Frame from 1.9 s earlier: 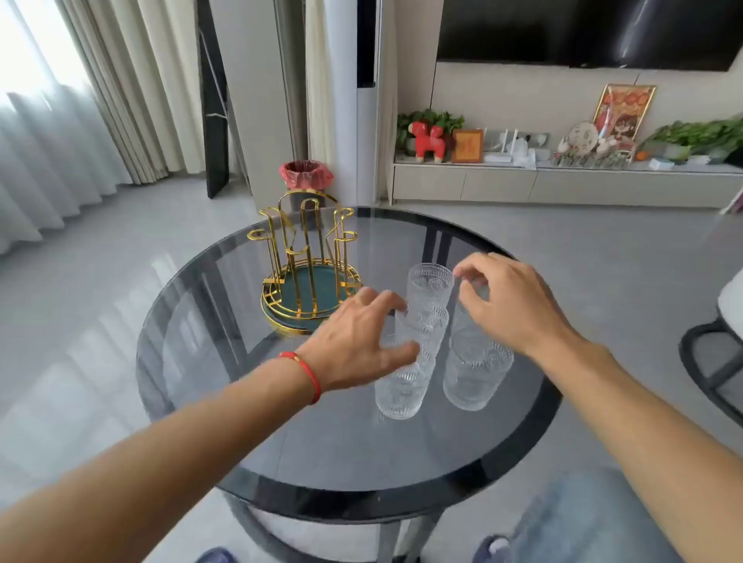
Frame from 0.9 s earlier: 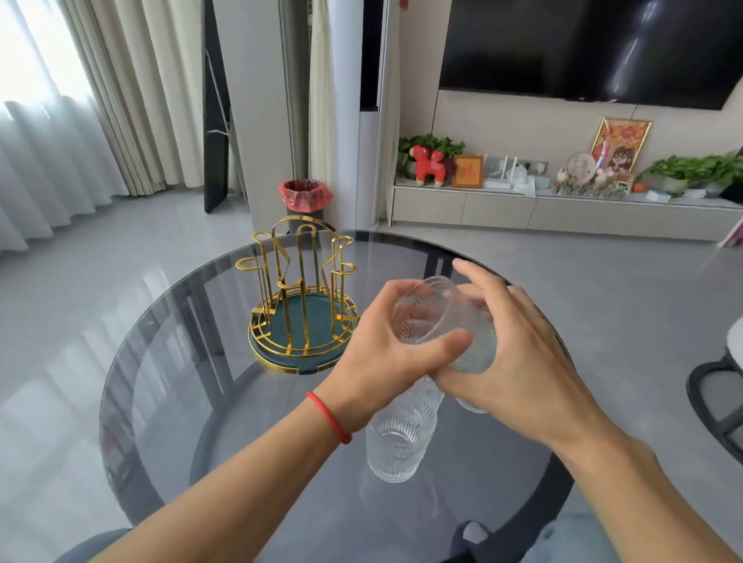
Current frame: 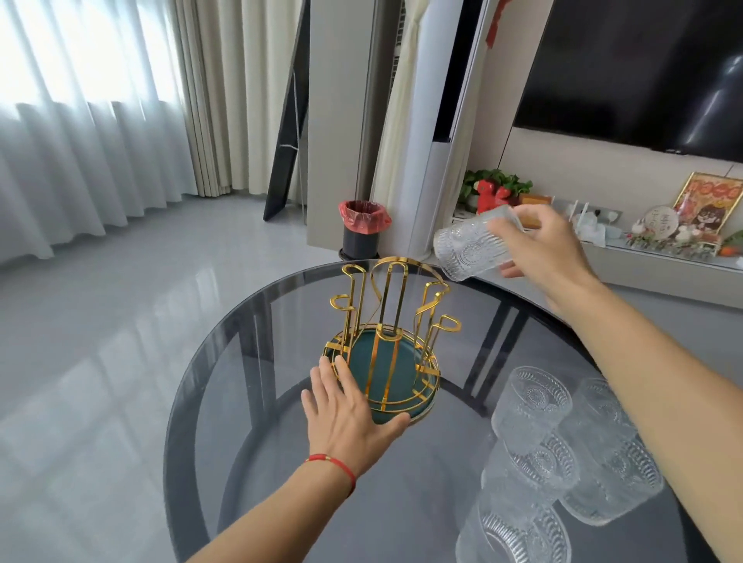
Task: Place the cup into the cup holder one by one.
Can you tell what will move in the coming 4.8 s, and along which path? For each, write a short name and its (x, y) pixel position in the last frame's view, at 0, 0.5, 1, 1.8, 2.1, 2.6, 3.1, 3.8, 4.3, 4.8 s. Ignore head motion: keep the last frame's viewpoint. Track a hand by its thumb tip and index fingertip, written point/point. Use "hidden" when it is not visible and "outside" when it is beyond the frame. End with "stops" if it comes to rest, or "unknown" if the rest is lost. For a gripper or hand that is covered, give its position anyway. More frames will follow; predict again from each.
clear ribbed glass cup: (476, 244) (394, 277) (396, 292) stops
clear ribbed glass cup: (511, 537) (511, 537) (511, 537) (511, 537) (493, 528) (462, 427) (500, 238) (352, 273) (349, 293) (351, 296)
left hand: (410, 408)/(341, 353) (405, 407)/(340, 358) (406, 408)/(339, 360) outside/(532, 466) (549, 548)/(516, 443) (447, 389)/(453, 403) (385, 460)/(370, 391) (382, 458)/(372, 387) (382, 456)/(374, 389) (395, 453)/(368, 409)
right hand: (491, 219)/(504, 211) (392, 271)/(384, 241) (406, 265)/(392, 246) (568, 449)/(550, 439) (558, 455)/(544, 452) (505, 441)/(502, 382) (534, 220)/(536, 212) (334, 265)/(344, 231) (346, 298)/(337, 257) (402, 302)/(397, 260)

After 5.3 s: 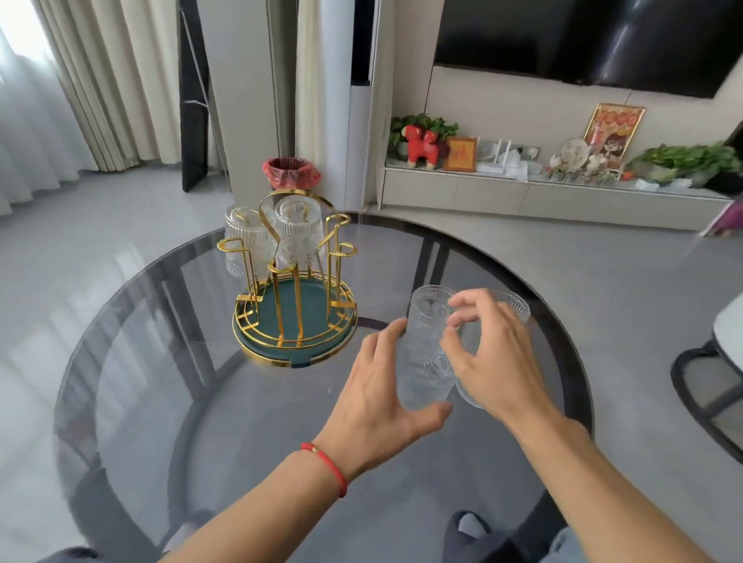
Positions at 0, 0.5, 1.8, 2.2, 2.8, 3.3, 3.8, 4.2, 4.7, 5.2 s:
clear ribbed glass cup: (425, 368) (403, 371) (380, 191) (342, 205) (328, 241) stops
clear ribbed glass cup: (432, 311) (432, 311) (432, 311) (432, 311) (432, 311) (432, 311) (432, 311) (399, 325) (347, 341) (371, 320)
left hand: (449, 404)/(412, 319) (427, 402)/(398, 322) (318, 380)/(315, 360) (316, 383)/(314, 362) (317, 383)/(313, 362) (322, 389)/(324, 367) (375, 387)/(375, 348) (386, 357)/(366, 314) (343, 345)/(324, 322) (300, 320)/(308, 326)
right hand: (447, 331)/(449, 308) (420, 346)/(422, 337) (373, 185)/(400, 147) (337, 206)/(344, 156) (335, 254)/(324, 207) (387, 247)/(376, 214) (413, 325)/(441, 283) (384, 365)/(392, 288) (363, 340)/(363, 317) (396, 303)/(390, 291)

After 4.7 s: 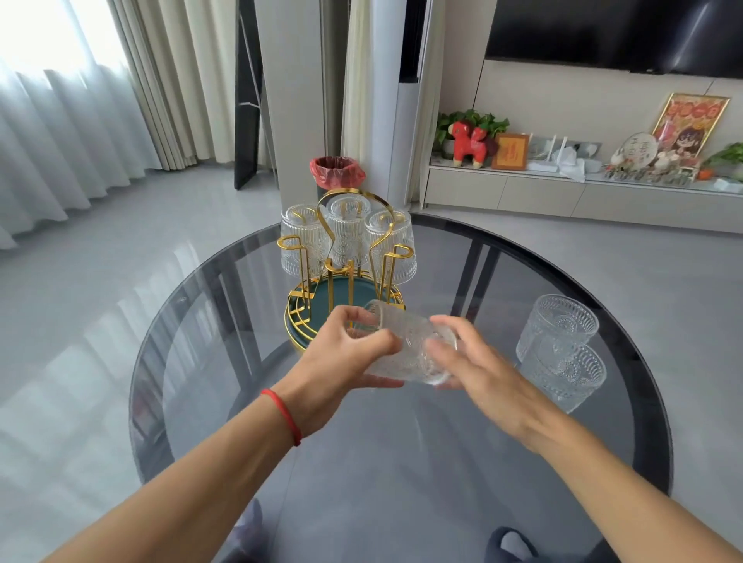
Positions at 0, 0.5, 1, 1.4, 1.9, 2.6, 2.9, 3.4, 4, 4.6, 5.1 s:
clear ribbed glass cup: (406, 345) (433, 324) (295, 216) (295, 254) (297, 274) stops
clear ribbed glass cup: (565, 377) (565, 377) (565, 377) (565, 377) (565, 377) (565, 377) (565, 377) (509, 386) (416, 366) (454, 266) (378, 269)
left hand: (404, 348)/(381, 323) (365, 321)/(365, 326) (358, 401)/(357, 348) (355, 400)/(356, 351) (362, 396)/(352, 361) (425, 386)/(430, 335) (429, 394)/(430, 342) (478, 407)/(457, 354) (418, 358)/(400, 332) (391, 393)/(373, 340) (388, 396)/(370, 341)
right hand: (426, 345)/(421, 320) (461, 309)/(451, 295) (279, 193)/(298, 146) (274, 249)/(293, 203) (278, 260)/(312, 227) (506, 358)/(518, 324) (526, 380)/(586, 329) (481, 418)/(504, 349) (444, 338)/(414, 341) (463, 246)/(495, 217) (368, 257)/(405, 201)

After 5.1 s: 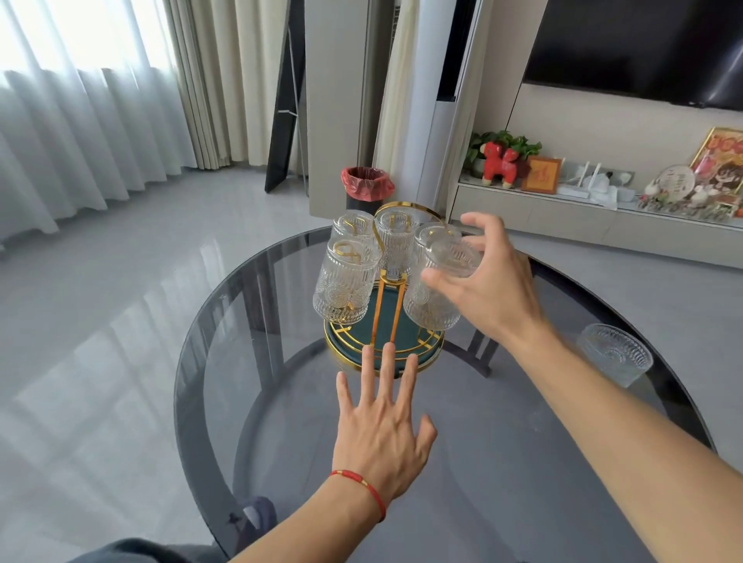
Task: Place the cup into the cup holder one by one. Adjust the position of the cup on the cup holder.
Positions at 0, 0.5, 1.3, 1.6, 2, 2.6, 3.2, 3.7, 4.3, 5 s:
clear ribbed glass cup: (441, 284) (444, 298) (454, 304) (454, 304) (454, 304) (454, 304) (454, 304) (454, 304) (454, 304) (458, 296)
clear ribbed glass cup: (611, 356) (611, 356) (596, 363) (554, 360) (482, 370) (426, 267) (391, 299) (389, 305) (401, 299) (401, 299)
left hand: (429, 413)/(411, 355) (430, 412)/(411, 353) (475, 397)/(478, 364) (498, 396)/(479, 352) (477, 360)/(456, 327) (407, 413)/(399, 374) (401, 411)/(390, 385) (397, 412)/(387, 391) (409, 397)/(404, 381) (413, 302)/(408, 270)
right hand: (423, 271)/(462, 218) (430, 292)/(465, 241) (566, 364)/(612, 345) (531, 388)/(547, 324) (499, 376)/(484, 336) (425, 265)/(439, 200) (375, 291)/(392, 249) (382, 292)/(399, 257) (454, 349)/(452, 300) (438, 287)/(463, 249)

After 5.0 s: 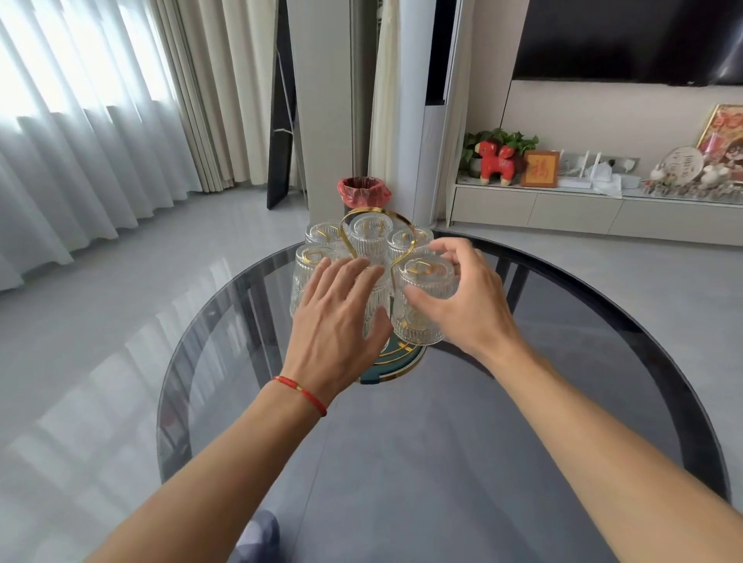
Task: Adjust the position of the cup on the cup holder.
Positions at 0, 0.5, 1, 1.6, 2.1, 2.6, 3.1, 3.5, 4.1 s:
left hand: (380, 306)/(374, 275) (379, 308)/(374, 276) (379, 310)/(373, 276) (380, 309)/(373, 276) (381, 306)/(369, 271) (377, 304)/(365, 261) (376, 301)/(363, 259) (370, 296)/(357, 256) (357, 288)/(343, 251)
right hand: (405, 289)/(428, 249) (409, 294)/(427, 259) (422, 297)/(424, 269) (440, 256)/(431, 244) (431, 209)/(401, 242) (441, 210)/(411, 236) (433, 214)/(410, 235) (424, 193)/(401, 218) (352, 168)/(360, 231)

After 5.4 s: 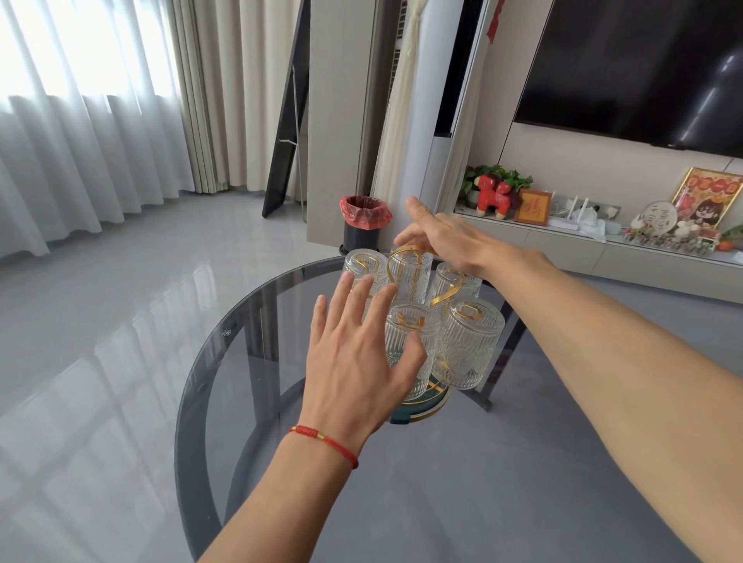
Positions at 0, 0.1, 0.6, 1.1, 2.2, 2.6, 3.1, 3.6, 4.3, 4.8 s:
clear ribbed glass cup: (360, 301) (360, 301) (360, 301) (360, 301) (360, 301) (360, 301) (361, 312) (361, 317) (353, 319) (353, 319)
left hand: (416, 328)/(394, 285) (416, 329)/(394, 284) (408, 329)/(387, 286) (411, 334)/(399, 294) (404, 331)/(388, 288) (394, 327)/(378, 289) (372, 324)/(344, 276) (385, 311)/(351, 268) (367, 315)/(337, 273) (368, 316)/(336, 271)
right hand: (408, 196)/(394, 247) (405, 202)/(392, 253) (404, 204)/(395, 245) (382, 230)/(375, 261) (362, 225)/(362, 261) (355, 231)/(359, 264) (424, 250)/(409, 247) (460, 342)/(438, 329) (439, 362)/(419, 315) (436, 363)/(417, 314)

